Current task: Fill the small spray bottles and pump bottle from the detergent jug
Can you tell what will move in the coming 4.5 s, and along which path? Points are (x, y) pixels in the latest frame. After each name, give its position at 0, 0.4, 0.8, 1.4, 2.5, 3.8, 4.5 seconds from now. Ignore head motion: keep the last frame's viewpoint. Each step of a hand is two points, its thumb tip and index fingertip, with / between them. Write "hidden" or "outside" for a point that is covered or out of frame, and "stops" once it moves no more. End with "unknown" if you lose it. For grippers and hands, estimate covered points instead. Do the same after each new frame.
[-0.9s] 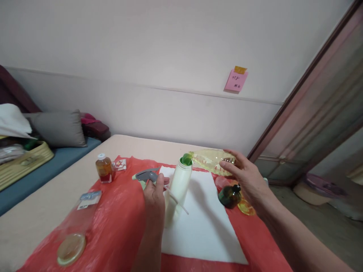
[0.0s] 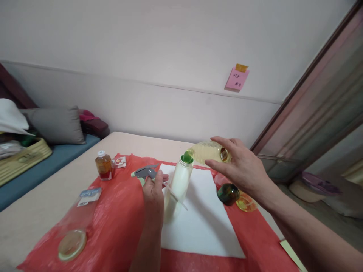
yellow translucent spray bottle: (209, 154) (195, 147) (192, 140) (208, 154) (206, 204) (192, 220) (187, 221)
grey trigger sprayer head: (146, 174) (144, 173) (143, 174) (144, 174) (177, 180) (163, 181) (159, 181)
left hand: (159, 169)/(164, 175) (157, 169)/(163, 175) (157, 169)/(163, 175) (158, 169)/(163, 175) (185, 179)/(189, 181) (169, 186)/(174, 188) (164, 183)/(169, 186)
right hand: (208, 159)/(210, 141) (198, 154)/(196, 134) (192, 146)/(192, 129) (206, 161)/(213, 141) (227, 212)/(219, 195) (203, 218)/(179, 207) (198, 216)/(176, 210)

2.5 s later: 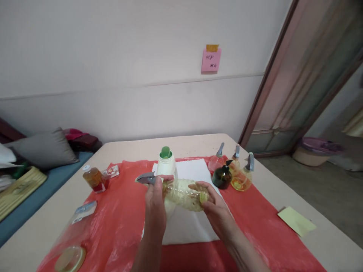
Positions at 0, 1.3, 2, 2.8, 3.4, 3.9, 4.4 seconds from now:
yellow translucent spray bottle: (186, 195) (158, 216) (155, 218) (147, 217) (146, 171) stops
grey trigger sprayer head: (147, 179) (116, 186) (117, 185) (135, 164) (141, 158) stops
left hand: (156, 176)/(166, 177) (131, 188)/(140, 188) (129, 186)/(138, 187) unknown
right hand: (203, 199)/(199, 184) (176, 211)/(160, 204) (174, 210)/(157, 208) (176, 203)/(157, 215) (197, 187)/(191, 191) (193, 188)/(190, 191) (227, 178)/(222, 174)

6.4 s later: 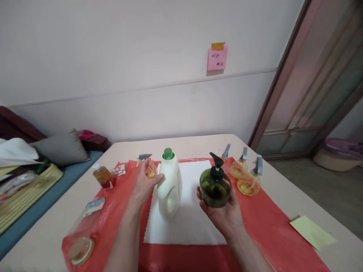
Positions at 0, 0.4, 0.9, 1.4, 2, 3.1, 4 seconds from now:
dark green pump bottle: (215, 187) (213, 185) (216, 183) (204, 193) (194, 204) (188, 199) (179, 160)
black pump head with tube: (217, 163) (213, 158) (216, 155) (195, 167) (170, 174) (152, 169) (100, 174)
left hand: (163, 172)/(152, 158) (175, 174)/(168, 159) (172, 170)/(154, 160) (197, 183)/(191, 168) (188, 177)/(189, 178) (169, 167)/(173, 168) (106, 164)/(118, 165)
right hand: (228, 187)/(208, 181) (225, 186)/(210, 179) (229, 183)/(214, 178) (215, 185)/(197, 190) (207, 193)/(186, 196) (201, 194)/(184, 193) (179, 160)/(186, 152)

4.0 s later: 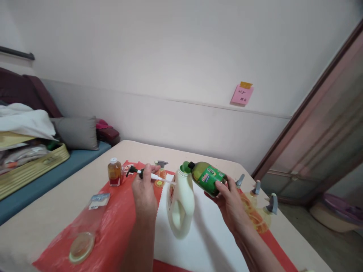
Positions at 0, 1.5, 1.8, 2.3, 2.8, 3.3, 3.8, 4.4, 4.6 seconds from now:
dark green pump bottle: (208, 178) (191, 157) (199, 163) (222, 215) (221, 217) (229, 224) (232, 222) (232, 227) (234, 227)
black pump head with tube: (138, 172) (124, 172) (135, 172) (169, 178) (191, 188) (205, 192) (203, 190) stops
left hand: (148, 164)/(153, 168) (135, 164)/(142, 168) (147, 165)/(153, 169) (176, 172)/(183, 175) (202, 184)/(206, 189) (216, 195)/(221, 193) (209, 188)/(210, 187) (205, 188)/(212, 191) (208, 189)/(215, 193)
right hand: (216, 180)/(218, 173) (182, 150)/(192, 145) (200, 162)/(207, 152) (237, 213)/(223, 209) (239, 217)/(222, 211) (246, 224)/(224, 215) (253, 233)/(235, 213) (244, 247)/(239, 217) (251, 250)/(242, 219)

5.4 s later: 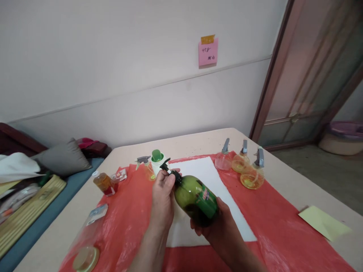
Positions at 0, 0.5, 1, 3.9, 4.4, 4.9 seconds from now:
dark green pump bottle: (196, 200) (197, 200) (198, 199) (144, 187) stops
black pump head with tube: (168, 168) (167, 168) (170, 167) (140, 175) stops
yellow translucent spray bottle: (252, 178) (252, 178) (252, 178) (251, 176) (240, 176) (182, 201)
grey trigger sprayer head: (259, 159) (259, 159) (259, 159) (260, 158) (255, 152) (140, 171)
left hand: (172, 173)/(173, 171) (177, 175)/(179, 168) (172, 175)/(175, 167) (182, 191)/(163, 176) (206, 196)/(197, 177) (164, 192)/(161, 177)
right hand: (213, 194)/(195, 198) (214, 193)/(193, 198) (215, 196)/(194, 196) (259, 172)/(266, 170) (232, 183)/(249, 168) (190, 205)/(186, 181)

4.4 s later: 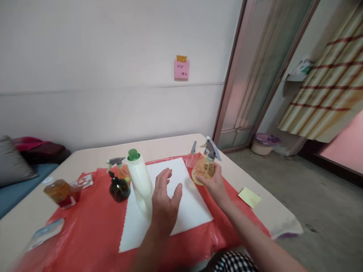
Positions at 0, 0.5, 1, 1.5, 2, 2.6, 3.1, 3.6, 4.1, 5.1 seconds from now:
yellow translucent spray bottle: (203, 171) (152, 196) (152, 202) (147, 201) (145, 203) (162, 189) (160, 163) (146, 157) (134, 143) (161, 161)
grey trigger sprayer head: (212, 150) (120, 166) (112, 173) (103, 174) (103, 173) (53, 191) (15, 204) (7, 208) outside (24, 203)
left hand: (177, 184)/(170, 170) (142, 182)/(139, 172) (125, 176)/(133, 176) (116, 180)/(127, 178) (110, 180)/(124, 179) (59, 186)/(85, 177) (53, 184)/(64, 183) (46, 186)/(59, 185) (29, 191)/(48, 188) (55, 183)/(71, 181)
right hand: (197, 175)/(208, 163) (164, 191)/(161, 175) (162, 214)/(158, 189) (169, 198)/(154, 187) (165, 199)/(149, 193) (171, 184)/(163, 182) (158, 163)/(166, 154) (139, 165)/(140, 147) (126, 148)/(126, 131) (159, 160)/(167, 153)

